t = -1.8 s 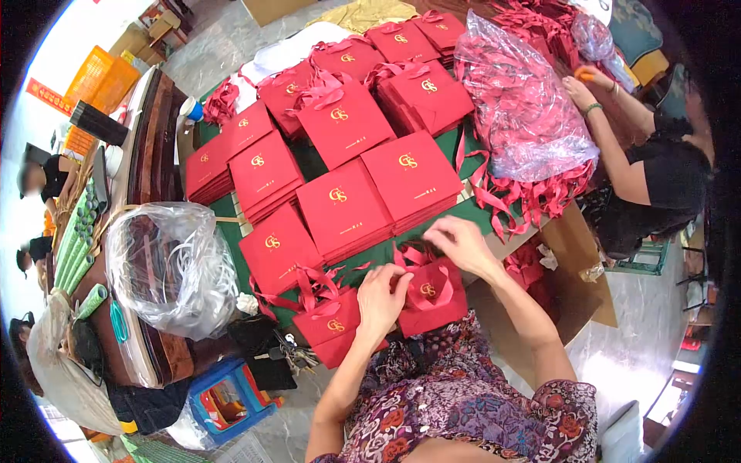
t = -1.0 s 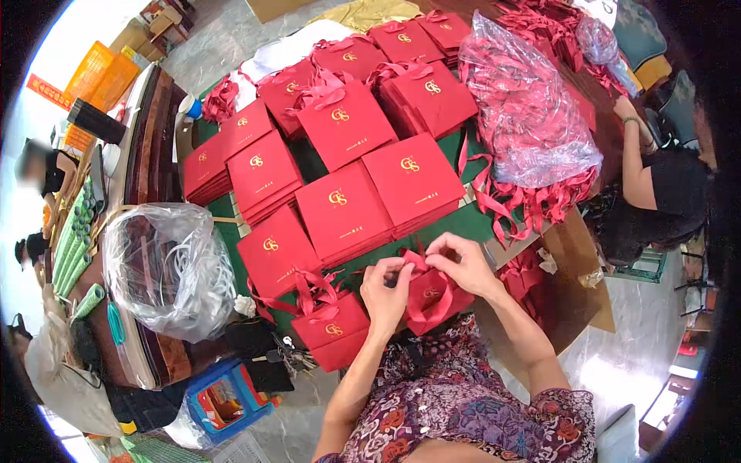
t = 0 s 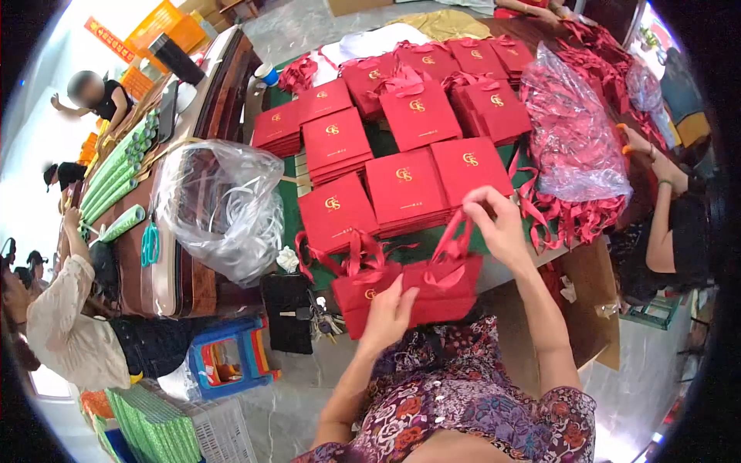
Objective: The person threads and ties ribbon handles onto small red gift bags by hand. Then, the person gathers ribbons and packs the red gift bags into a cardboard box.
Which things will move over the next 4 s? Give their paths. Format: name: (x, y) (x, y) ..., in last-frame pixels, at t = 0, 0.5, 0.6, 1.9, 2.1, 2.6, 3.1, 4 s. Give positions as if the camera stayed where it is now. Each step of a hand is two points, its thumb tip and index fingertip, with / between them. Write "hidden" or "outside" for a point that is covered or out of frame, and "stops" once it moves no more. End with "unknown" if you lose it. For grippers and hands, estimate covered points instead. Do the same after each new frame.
red gift bag with ribbon handles: (438, 291) (376, 296) (377, 297) (385, 287) stops
clear plastic bag of red ribbons: (574, 131) (574, 131) (574, 131) (574, 131) (574, 131) (574, 131) (579, 146) (576, 144)
left hand: (413, 292)/(408, 274) (347, 296)/(330, 281) (358, 304)/(331, 288) (409, 331)/(406, 297) (439, 303)/(451, 282) (511, 180)/(527, 163) (512, 123)/(517, 108) (498, 144)/(494, 105)
right hand: (468, 206)/(467, 207) (429, 224)/(425, 211) (465, 217)/(465, 203) (514, 224)/(521, 213) (532, 211)/(536, 200) (527, 81)/(524, 69) (517, 86)/(518, 86) (511, 101)/(513, 103)

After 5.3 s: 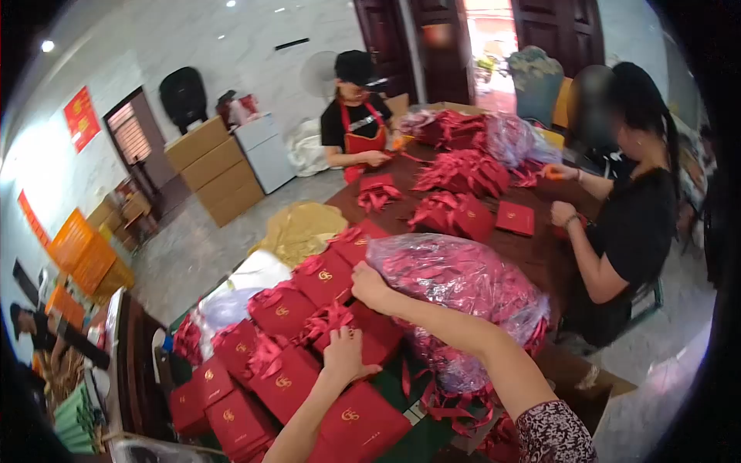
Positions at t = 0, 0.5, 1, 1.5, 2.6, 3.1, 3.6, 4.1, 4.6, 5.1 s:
red gift bag with gold logo: (360, 425) (360, 425) (360, 425) (360, 425) (360, 425) (360, 425) (360, 425) (356, 420) outside outside
red satin ribbon: hidden hidden hidden hidden (432, 404) (401, 456) (401, 460) outside (423, 449) (421, 460)
left hand: (377, 369)/(356, 332) (377, 318)/(362, 292) (389, 276)/(402, 277) (411, 312)/(399, 302) (387, 426)/(380, 408) outside outside (370, 450)/(365, 437) outside outside/(398, 459)
right hand: (363, 290)/(365, 289) (370, 297)/(370, 291) (382, 285)/(385, 283) (395, 281)/(393, 280) (450, 420)/(445, 407) outside (411, 439)/(424, 432) (422, 441)/(426, 436) (424, 448)/(426, 446) (421, 460)/(420, 454)

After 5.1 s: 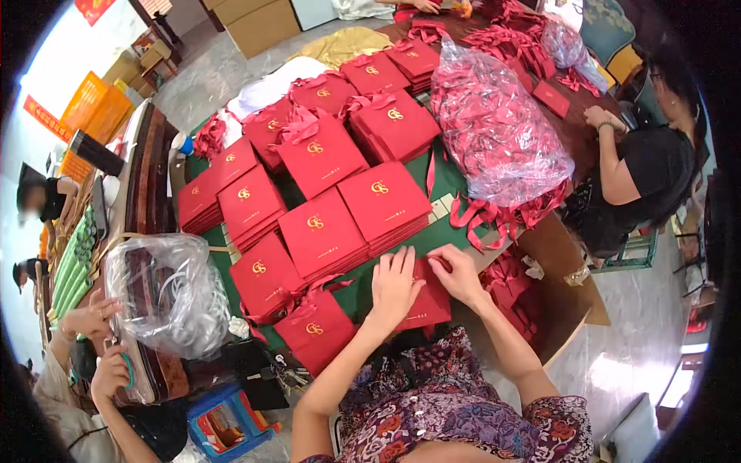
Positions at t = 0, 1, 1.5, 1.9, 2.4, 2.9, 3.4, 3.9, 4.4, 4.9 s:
red gift bag with gold logo: (419, 296) (417, 295) (417, 295) (418, 301) (410, 302) (406, 298) (403, 299) (388, 293) (395, 295) (399, 294)
red satin ribbon: (433, 263) (425, 270) (421, 264) (427, 273) (437, 277) (421, 268) (424, 289) (396, 275) (381, 290) (387, 284)
left hand: (421, 277)/(414, 250) (413, 277)/(408, 264) (417, 264)/(416, 259) (428, 278)/(422, 271) (427, 282)/(425, 276) (404, 272)/(394, 267) (396, 284)/(399, 251) (395, 301)/(395, 289) (363, 297)/(360, 279) (370, 289)/(370, 281)
right hand: (433, 262)/(433, 254) (426, 272)/(428, 266) (426, 272)/(429, 264) (432, 267)/(434, 263) (427, 273)/(426, 272) (432, 270)/(432, 268) (449, 295)/(453, 300) (394, 293)/(399, 287) (380, 297)/(379, 289) (388, 287)/(392, 281)

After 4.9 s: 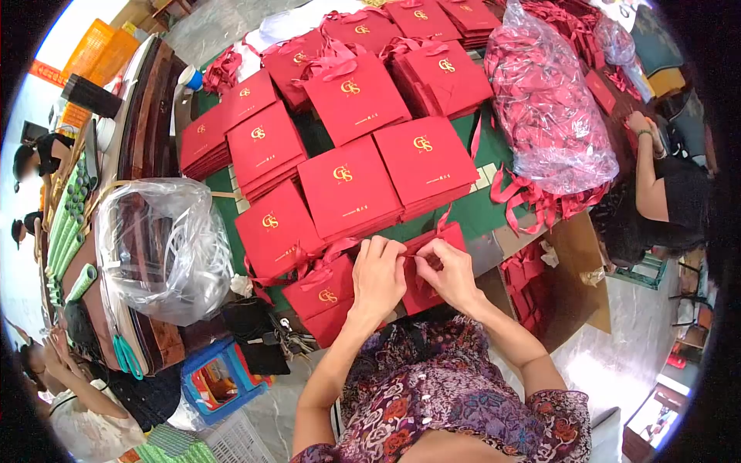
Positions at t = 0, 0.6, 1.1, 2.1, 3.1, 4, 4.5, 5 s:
red gift bag with gold logo: (431, 270) (442, 260) (436, 281) (434, 287) (443, 266) (413, 300) (431, 287) (434, 290)
red satin ribbon: (419, 257) (419, 256) (428, 276) (435, 268) (444, 256) (434, 234) (423, 235) (411, 236)
red satin ribbon: hidden hidden hidden hidden hidden (502, 186) (505, 218) (508, 215)
left hand: (399, 260)/(401, 251) (402, 253)/(403, 249) (414, 258)/(413, 253) (424, 242)/(415, 242) (416, 247)/(403, 223) (403, 300)/(394, 287) (465, 275)/(465, 260) (435, 269)/(428, 253)
right hand: (419, 260)/(424, 254) (415, 261)/(421, 253) (426, 257)/(429, 256) (447, 212)/(457, 210) (461, 220)/(453, 221) (501, 195)/(515, 186) (479, 253)/(482, 244) (451, 227)/(457, 219)

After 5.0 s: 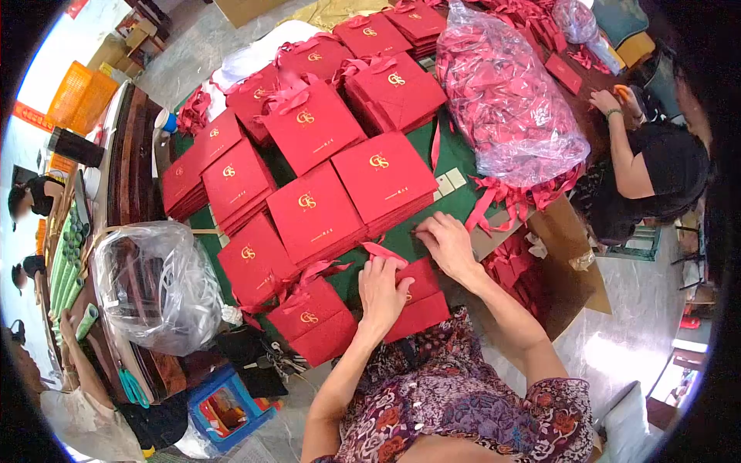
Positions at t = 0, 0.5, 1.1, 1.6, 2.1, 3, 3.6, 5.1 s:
red gift bag with gold logo: (410, 300) (413, 298) (413, 298) (413, 294) (413, 297) (402, 285) (389, 282) (402, 285)
red satin ribbon: (381, 251) (372, 252) (374, 253) (366, 254) (392, 258) (382, 241) (371, 249) (373, 248)
red satin ribbon: (475, 216) (471, 231) (471, 233) (470, 229) (466, 246) (429, 263) (427, 287) (427, 272)
left hand: (409, 280)/(399, 265) (407, 276)/(405, 262) (403, 274)/(407, 264) (409, 272)/(405, 266) (417, 281)/(422, 276) (395, 253)/(383, 252) (422, 292)/(415, 275) (360, 285)/(357, 275)
right hand: (419, 237)/(424, 228) (421, 272)/(427, 269) (418, 272)/(424, 269) (416, 281)/(418, 264) (427, 272)/(424, 270) (451, 279)/(458, 268) (428, 291)/(428, 283) (376, 282)/(382, 278)

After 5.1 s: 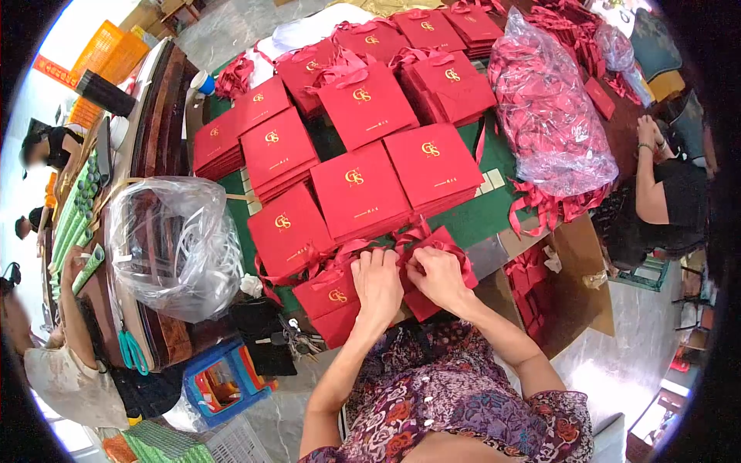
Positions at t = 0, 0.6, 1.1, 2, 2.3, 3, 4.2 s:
red gift bag with gold logo: (437, 274) (446, 265) (441, 287) (448, 286) (449, 284) (444, 276) (349, 301)
red satin ribbon: (412, 234) (418, 229) (424, 237) (434, 229) (435, 229) (453, 231) hidden
red satin ribbon: (462, 264) (468, 260) (449, 300) (455, 280) (456, 279) (457, 268) (328, 271)
red gift bag with gold logo: (433, 163) (433, 163) (433, 163) (433, 163) (433, 163) (433, 163) (437, 179)
left hand: (395, 269)/(393, 259) (414, 264)/(406, 259) (426, 275)/(430, 272) (431, 245)/(417, 240) (429, 240)/(420, 242) (430, 269)/(414, 246) (360, 297)/(339, 282)
right hand: (411, 268)/(417, 265) (420, 272)/(425, 257) (433, 265)/(431, 261) (446, 235)/(458, 230) (448, 235)/(452, 233) (464, 215)/(461, 217) (450, 228)/(442, 216)

